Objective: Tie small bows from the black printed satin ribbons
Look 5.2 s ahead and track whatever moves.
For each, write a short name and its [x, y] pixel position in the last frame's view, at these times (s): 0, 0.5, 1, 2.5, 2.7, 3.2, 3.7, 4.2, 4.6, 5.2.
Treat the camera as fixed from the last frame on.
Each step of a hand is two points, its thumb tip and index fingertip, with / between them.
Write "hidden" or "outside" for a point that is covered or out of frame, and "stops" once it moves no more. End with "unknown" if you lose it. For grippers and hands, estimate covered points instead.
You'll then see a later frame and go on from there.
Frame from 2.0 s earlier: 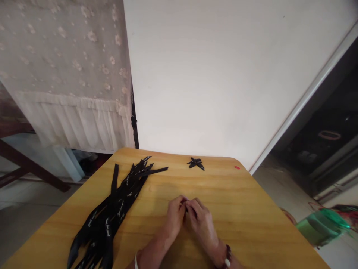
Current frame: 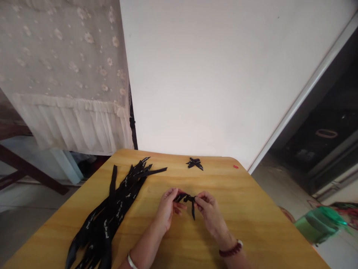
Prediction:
black printed satin ribbon bow: [188, 199] [191, 197] [191, 199] [185, 198] [185, 196] [188, 205] [192, 206] [191, 201] [191, 196] [194, 196]
left hand: [179, 190]/[180, 192] [185, 200]/[189, 199] [186, 198]/[185, 195] [180, 194]/[178, 193] [183, 196]/[181, 191] [191, 203]/[192, 205] [193, 205]/[194, 206] [189, 197]/[188, 200] [187, 196]/[188, 198] [190, 198]/[191, 196]
right hand: [195, 198]/[199, 199] [195, 200]/[198, 198] [200, 190]/[192, 197] [193, 206]/[184, 207] [195, 199]/[191, 198] [190, 199]/[191, 203] [192, 195]/[194, 201] [190, 198]/[190, 202] [192, 195]/[193, 201] [194, 198]/[192, 199]

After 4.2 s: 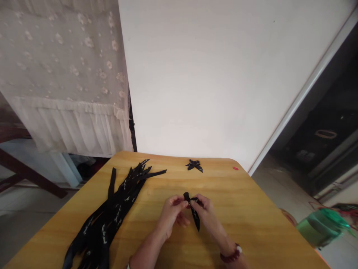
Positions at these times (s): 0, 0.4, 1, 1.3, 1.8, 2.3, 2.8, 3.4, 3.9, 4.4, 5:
black printed satin ribbon bow: [191, 204] [191, 199] [193, 199] [189, 194] [191, 199] [188, 202] stops
left hand: [188, 200]/[187, 203] [186, 199]/[187, 201] [190, 201]/[191, 198] [187, 197]/[189, 199] [187, 199]/[185, 195] [186, 199]/[187, 204] [188, 202]/[186, 202] [188, 201]/[189, 201] [189, 204]/[187, 201] [185, 197]/[186, 197] [187, 201]/[186, 198]

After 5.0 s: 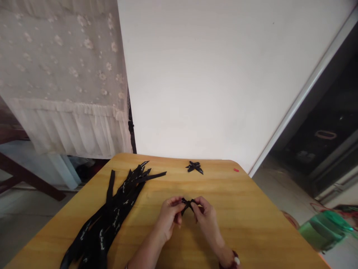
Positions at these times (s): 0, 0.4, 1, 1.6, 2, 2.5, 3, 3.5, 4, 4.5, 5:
left hand: [187, 204]/[186, 201] [189, 207]/[187, 208] [187, 206]/[191, 206] [189, 203]/[188, 207] [189, 205]/[186, 207] [189, 207]/[187, 207] [190, 206]/[187, 206] [191, 208]/[190, 210] [190, 208]/[190, 209] [186, 199]/[184, 206] [190, 205]/[187, 206]

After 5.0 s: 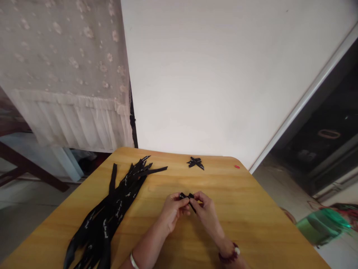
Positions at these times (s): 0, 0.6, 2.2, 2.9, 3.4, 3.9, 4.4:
left hand: [191, 199]/[188, 199] [187, 196]/[185, 196] [187, 197]/[188, 191] [189, 196]/[188, 198] [185, 193]/[185, 193] [191, 200]/[190, 198] [188, 195]/[186, 196]
right hand: [191, 197]/[193, 203] [191, 200]/[192, 194] [194, 197]/[190, 197] [191, 199]/[191, 202] [192, 198]/[191, 200] [193, 195]/[194, 200] [190, 199]/[190, 204]

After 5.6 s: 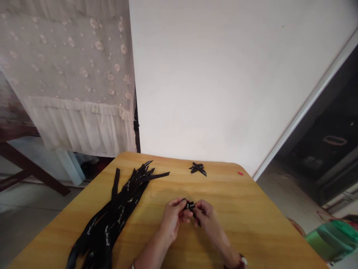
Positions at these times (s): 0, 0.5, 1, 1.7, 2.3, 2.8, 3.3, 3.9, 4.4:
black printed satin ribbon bow: [190, 206] [189, 206] [188, 208] [190, 208] [196, 218] [197, 220] [191, 208] stops
left hand: [188, 200]/[188, 202] [187, 201]/[186, 202] [187, 199]/[185, 204] [190, 206]/[190, 204] [197, 215]/[199, 217] [197, 213]/[197, 216] [191, 202]/[187, 208] [189, 205]/[189, 202] [194, 209]/[191, 208]

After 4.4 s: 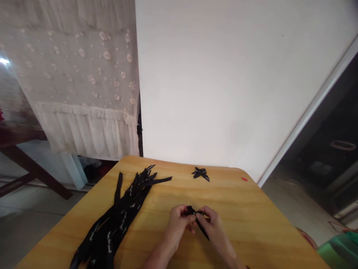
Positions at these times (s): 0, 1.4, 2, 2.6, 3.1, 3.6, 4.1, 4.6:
black printed satin ribbon bow: [194, 213] [193, 213] [191, 217] [197, 223] [200, 232] [201, 232] [194, 216] [196, 211]
left hand: [197, 216]/[194, 214] [194, 213]/[193, 210] [188, 204]/[187, 212] [199, 221]/[200, 220] [200, 222]/[203, 225] [201, 221]/[201, 224] [194, 211]/[190, 212] [190, 205]/[190, 210]

